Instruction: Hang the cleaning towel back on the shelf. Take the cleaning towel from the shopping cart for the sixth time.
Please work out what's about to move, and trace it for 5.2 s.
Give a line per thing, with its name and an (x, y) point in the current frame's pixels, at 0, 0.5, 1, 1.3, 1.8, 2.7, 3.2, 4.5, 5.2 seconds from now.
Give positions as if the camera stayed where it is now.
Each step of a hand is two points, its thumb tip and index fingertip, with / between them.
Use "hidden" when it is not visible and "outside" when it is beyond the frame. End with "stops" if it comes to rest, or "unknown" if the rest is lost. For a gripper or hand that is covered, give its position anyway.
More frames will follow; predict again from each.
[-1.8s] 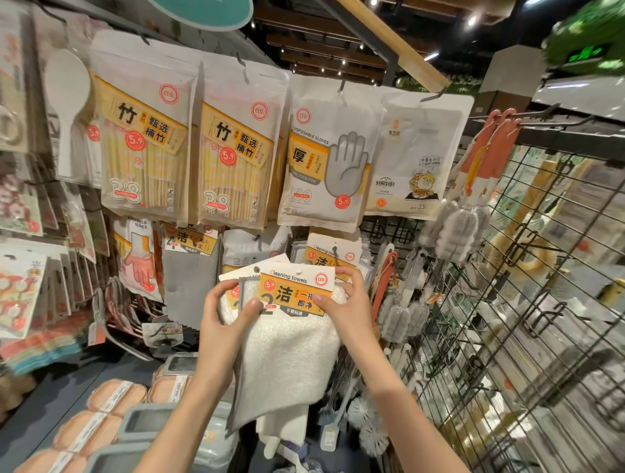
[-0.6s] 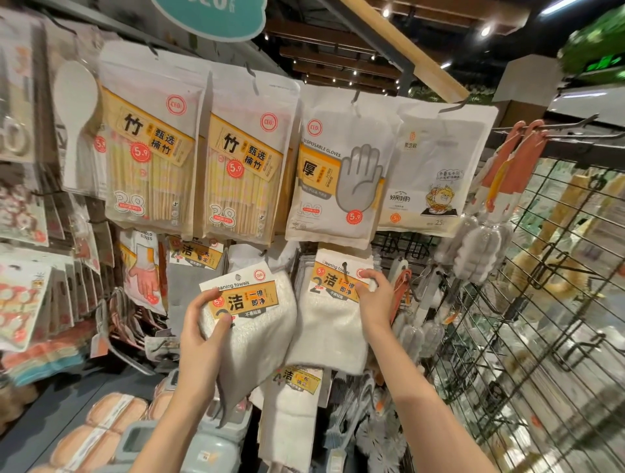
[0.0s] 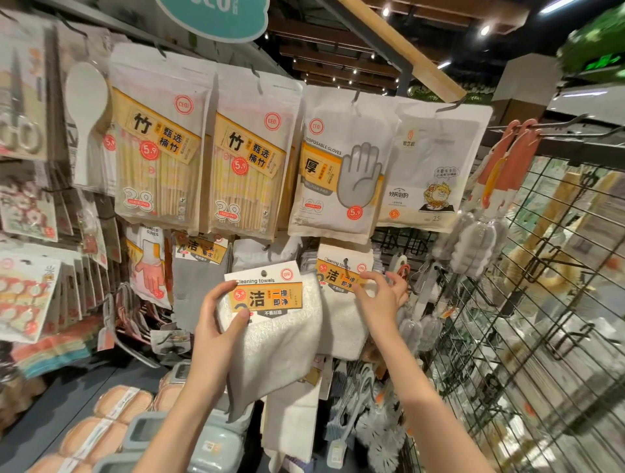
white cleaning towel with yellow label: (342, 302) (350, 260) (350, 260) hidden hidden hidden hidden hidden hidden
white cleaning towel with yellow label: (273, 332) (307, 349) (342, 323) (339, 317) (337, 296) (352, 308) hidden hidden hidden
left hand: (249, 310)/(238, 283) (284, 318)/(283, 292) (324, 297)/(332, 270) (322, 292)/(333, 263) (323, 287)/(332, 248) (249, 344)/(240, 312) outside unknown
right hand: (353, 284)/(357, 277) (330, 311)/(332, 278) (368, 295)/(367, 265) (362, 292)/(364, 265) (357, 285)/(362, 252) (264, 332)/(268, 298) outside unknown

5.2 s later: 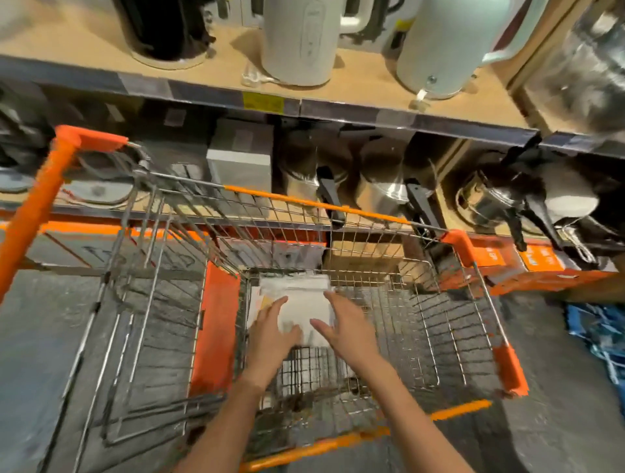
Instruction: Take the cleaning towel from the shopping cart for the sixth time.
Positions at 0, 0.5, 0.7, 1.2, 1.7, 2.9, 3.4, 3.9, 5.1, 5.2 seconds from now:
white cleaning towel with yellow label: (296, 310) (296, 310) (296, 310) (295, 315) (297, 312) (290, 255) (304, 135) (332, 55) hidden hidden
left hand: (297, 326)/(288, 298) (287, 318)/(269, 309) (285, 323)/(263, 318) (288, 321)/(261, 315) (291, 318)/(264, 305) (265, 255)/(248, 243) (278, 114)/(225, 54) outside unknown
right hand: (311, 315)/(325, 287) (295, 299)/(300, 276) (283, 302)/(287, 281) (272, 303)/(275, 274) (272, 301)/(273, 281) (277, 237)/(283, 205) (302, 82)/(328, 20) outside unknown

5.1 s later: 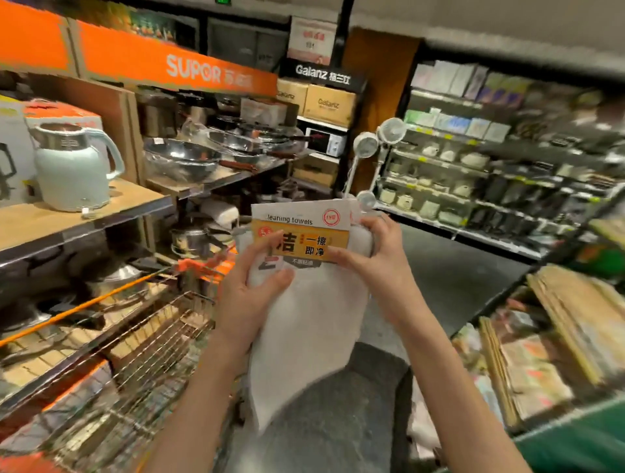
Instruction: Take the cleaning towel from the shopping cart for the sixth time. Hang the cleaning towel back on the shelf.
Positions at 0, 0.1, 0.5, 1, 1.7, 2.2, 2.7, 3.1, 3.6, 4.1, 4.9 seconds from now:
white cleaning towel with yellow label: (305, 302) (366, 352) outside hidden hidden hidden hidden hidden hidden hidden hidden
left hand: (296, 271)/(287, 234) (350, 306)/(346, 266) outside unknown
right hand: (321, 249)/(341, 223) (385, 288)/(408, 264) outside unknown

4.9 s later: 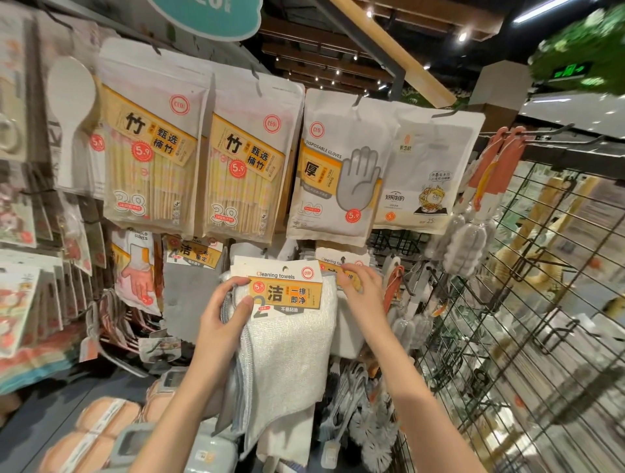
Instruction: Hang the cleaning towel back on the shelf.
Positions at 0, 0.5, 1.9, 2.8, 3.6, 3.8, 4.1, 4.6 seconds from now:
white cleaning towel with yellow label: (347, 304) (344, 266) hidden hidden hidden hidden hidden hidden
white cleaning towel with yellow label: (286, 341) (291, 361) (335, 328) (346, 310) (352, 270) (352, 270) (352, 270) hidden
white cleaning towel with yellow label: hidden hidden (267, 336) (282, 333) (296, 356) (296, 359) (304, 364) (334, 332)
white cleaning towel with yellow label: hidden hidden hidden hidden hidden hidden (249, 318) (264, 335)
left hand: (252, 297)/(253, 282) (254, 308)/(251, 290) (251, 305)/(245, 287) (251, 302)/(242, 275) (269, 310)/(254, 284) (269, 309)/(255, 285) (263, 305)/(250, 285) (248, 303)/(238, 281)
right hand: (339, 272)/(339, 264) (307, 302)/(323, 276) (352, 288)/(371, 270) (352, 272)/(369, 259) (306, 295)/(322, 266) (309, 301)/(329, 275) (319, 306)/(338, 282) (355, 292)/(372, 274)

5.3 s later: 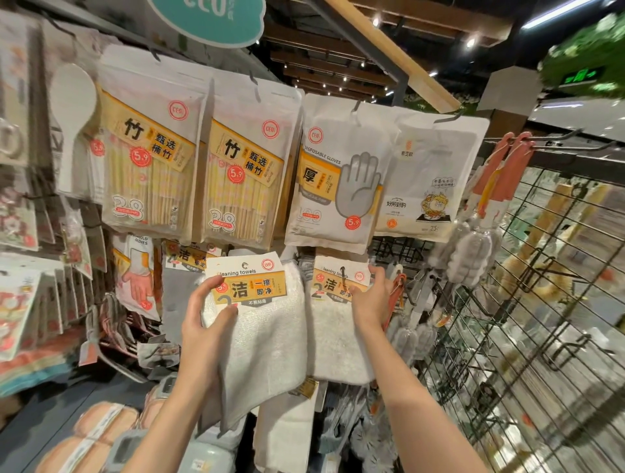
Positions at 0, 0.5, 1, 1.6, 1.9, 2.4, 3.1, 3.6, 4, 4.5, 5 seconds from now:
white cleaning towel with yellow label: (340, 320) (340, 320) (347, 278) (347, 278) (347, 278) hidden hidden hidden hidden hidden hidden
white cleaning towel with yellow label: (260, 334) (267, 349) (280, 384) (285, 399) (297, 372) (329, 346) (331, 324) (335, 322) (355, 285) (355, 285) hidden
white cleaning towel with yellow label: hidden hidden hidden hidden (239, 342) (248, 339) (243, 334) (245, 337) (279, 349) (331, 348) (338, 334)
left hand: (235, 306)/(226, 276) (246, 314)/(224, 278) (263, 330)/(243, 292) (253, 316)/(241, 298) (250, 311)/(241, 294) (236, 309)/(226, 287) (221, 305)/(212, 281) (228, 305)/(218, 281) (261, 316)/(253, 287) (313, 327)/(320, 295) (316, 315)/(321, 281)
right hand: (355, 288)/(367, 268) (345, 283)/(356, 263) (305, 299)/(313, 282) (309, 311)/(329, 292) (331, 311)/(350, 282) (357, 303)/(373, 279) (355, 289)/(369, 269) (360, 292)/(376, 281) (299, 300)/(319, 267) (352, 313)/(356, 290) (354, 302)/(356, 282)

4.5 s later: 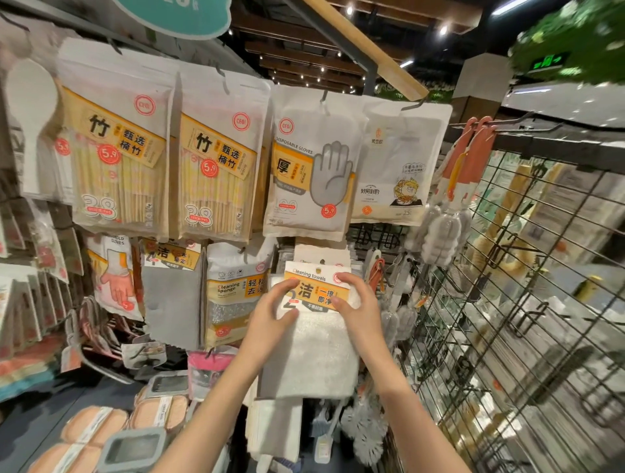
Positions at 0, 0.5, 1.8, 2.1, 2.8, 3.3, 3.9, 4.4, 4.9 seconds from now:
white cleaning towel with yellow label: (312, 332) (320, 319) (317, 303) (318, 297) (316, 293) (312, 285) stops
narrow white cloth pack with orange-striped label: (275, 424) (275, 424) (275, 424) (275, 424) (275, 424) (275, 424) (287, 400) (288, 393) (291, 387)
left hand: (295, 313)/(300, 282) (298, 303)/(302, 269) (318, 283)/(306, 240) (318, 278)/(308, 246) (316, 281)/(303, 245) (293, 371)/(277, 326) (293, 387)/(275, 338) (287, 374)/(277, 335) (284, 364)/(284, 334)
right hand: (332, 297)/(335, 275) (335, 287)/(336, 268) (325, 281)/(333, 251) (325, 274)/(333, 249) (329, 284)/(336, 252) (293, 387)/(297, 353) (288, 384)/(301, 343) (284, 374)/(297, 334) (286, 372)/(294, 337)

